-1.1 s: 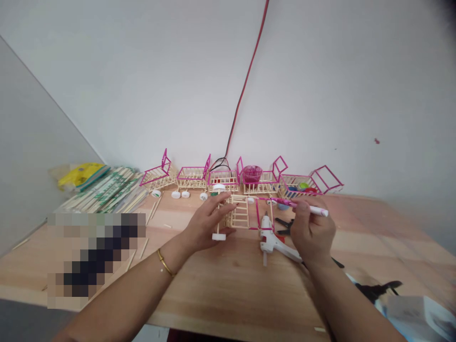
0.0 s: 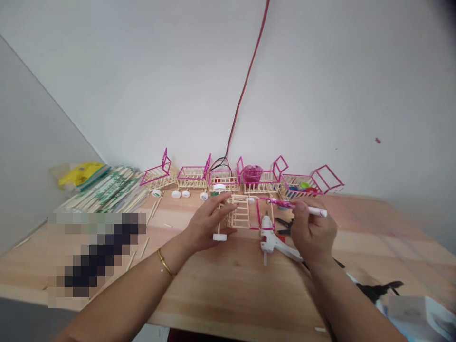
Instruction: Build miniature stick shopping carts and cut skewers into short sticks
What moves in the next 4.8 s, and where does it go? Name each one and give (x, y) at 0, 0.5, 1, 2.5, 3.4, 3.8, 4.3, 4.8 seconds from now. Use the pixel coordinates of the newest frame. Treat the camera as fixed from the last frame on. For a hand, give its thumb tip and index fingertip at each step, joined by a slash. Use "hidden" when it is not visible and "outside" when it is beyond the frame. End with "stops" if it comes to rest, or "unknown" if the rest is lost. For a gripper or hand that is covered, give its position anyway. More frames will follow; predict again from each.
pink marker with white barrel: (300, 207) (300, 213) (297, 215) (294, 214) (297, 218) (297, 219) (298, 211) (299, 212)
right hand: (300, 203)/(289, 204) (299, 205)/(291, 212) (292, 207)/(288, 214) (284, 210)/(283, 213) (286, 211)/(292, 223) (283, 211)/(293, 224) (291, 205)/(290, 209) (296, 206)/(291, 213)

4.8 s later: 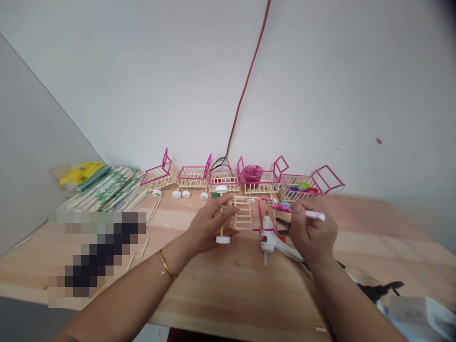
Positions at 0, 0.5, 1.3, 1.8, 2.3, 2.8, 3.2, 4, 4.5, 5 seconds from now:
right hand: (297, 207)/(292, 213) (294, 208)/(291, 216) (296, 204)/(291, 206) (297, 206)/(295, 217) (295, 206)/(292, 216) (294, 207)/(293, 219) (295, 207)/(292, 215) (291, 207)/(290, 215) (288, 208)/(286, 212) (286, 207)/(285, 212)

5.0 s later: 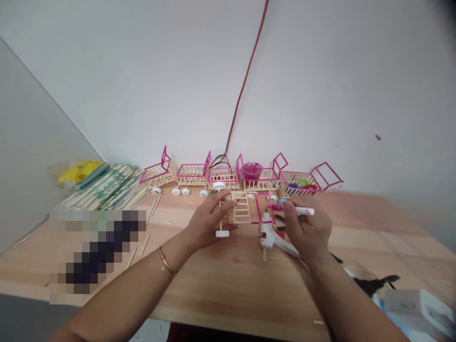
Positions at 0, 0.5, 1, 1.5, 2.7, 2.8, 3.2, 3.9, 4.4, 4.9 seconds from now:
pink marker with white barrel: (292, 209) (287, 211) (284, 214) (282, 214) (300, 210) (302, 211) (301, 210) (303, 210) (299, 210) (289, 217)
right hand: (285, 204)/(284, 209) (281, 206)/(281, 212) (276, 207)/(276, 213) (275, 207)/(275, 213) (296, 203)/(293, 211) (298, 203)/(295, 213) (297, 202)/(293, 211) (298, 202)/(295, 211) (295, 203)/(293, 211) (283, 212)/(280, 219)

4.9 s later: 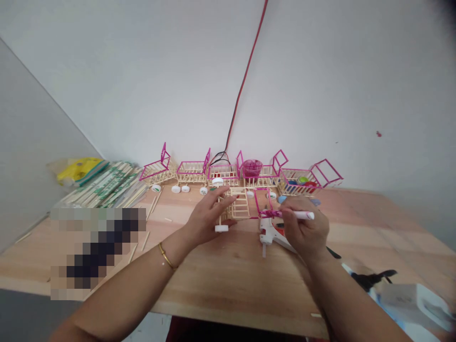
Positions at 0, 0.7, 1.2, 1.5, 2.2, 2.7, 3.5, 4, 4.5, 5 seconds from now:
pink marker with white barrel: (289, 214) (288, 219) (288, 217) (288, 217) (269, 222) (285, 218) (286, 211) (290, 210) (295, 211) (291, 205)
left hand: (233, 220)/(237, 199) (233, 223)/(238, 201) (233, 220)/(237, 199) (233, 219)/(237, 198) (231, 215)/(232, 192) (231, 216)/(232, 194) (232, 217)/(233, 194) (232, 216)/(232, 195) (233, 221)/(235, 198) (236, 227)/(242, 207)
right hand: (283, 208)/(280, 216) (282, 212)/(281, 221) (283, 211)/(282, 219) (281, 211)/(281, 218) (259, 218)/(259, 221) (279, 214)/(274, 219) (279, 207)/(276, 211) (281, 205)/(278, 209) (288, 205)/(284, 207) (286, 203)/(282, 203)

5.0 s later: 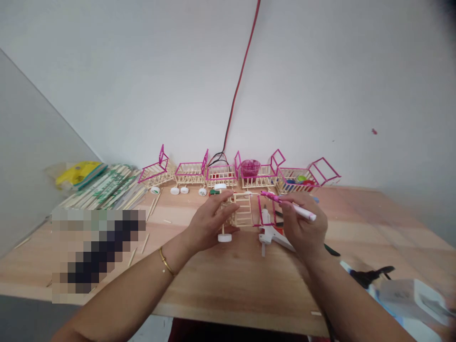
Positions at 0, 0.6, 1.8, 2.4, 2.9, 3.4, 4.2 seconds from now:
stick shopping cart with pink handle and bottle-cap wheels: (242, 210) (236, 219) (223, 219) (232, 223) (244, 233) (248, 239) (247, 238)
pink marker with white barrel: (289, 204) (315, 200) (271, 202) (275, 194) (288, 209) (273, 215) (274, 212)
left hand: (235, 227)/(240, 207) (223, 204)/(225, 193) (222, 204)/(234, 214) (222, 200)/(240, 212) (226, 205)/(246, 222) (230, 209)/(244, 227) (230, 210)/(245, 226)
right hand: (283, 202)/(279, 202) (317, 198)/(301, 191) (253, 218)/(262, 207) (260, 207)/(267, 192) (290, 222)/(276, 206) (266, 216)/(261, 212) (270, 215)/(265, 211)

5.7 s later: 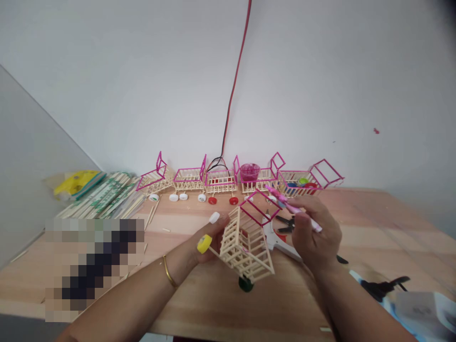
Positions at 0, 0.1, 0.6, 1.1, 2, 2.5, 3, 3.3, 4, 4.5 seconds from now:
stick shopping cart with pink handle and bottle-cap wheels: hidden (242, 241) (223, 232) (229, 234) (247, 201) (233, 208) (226, 205) (220, 202) (224, 206) (224, 207)
pink marker with white barrel: (295, 209) (299, 203) (270, 206) (264, 206) (282, 195) (268, 206) (266, 206) (288, 202) (284, 219) (283, 221)
right hand: (297, 215)/(287, 204) (303, 217)/(291, 201) (256, 220)/(261, 209) (252, 226)/(258, 212) (271, 204)/(279, 196) (251, 216)/(261, 209) (254, 218)/(261, 205) (290, 207)/(280, 200) (276, 222)/(274, 212) (273, 220)/(270, 212)

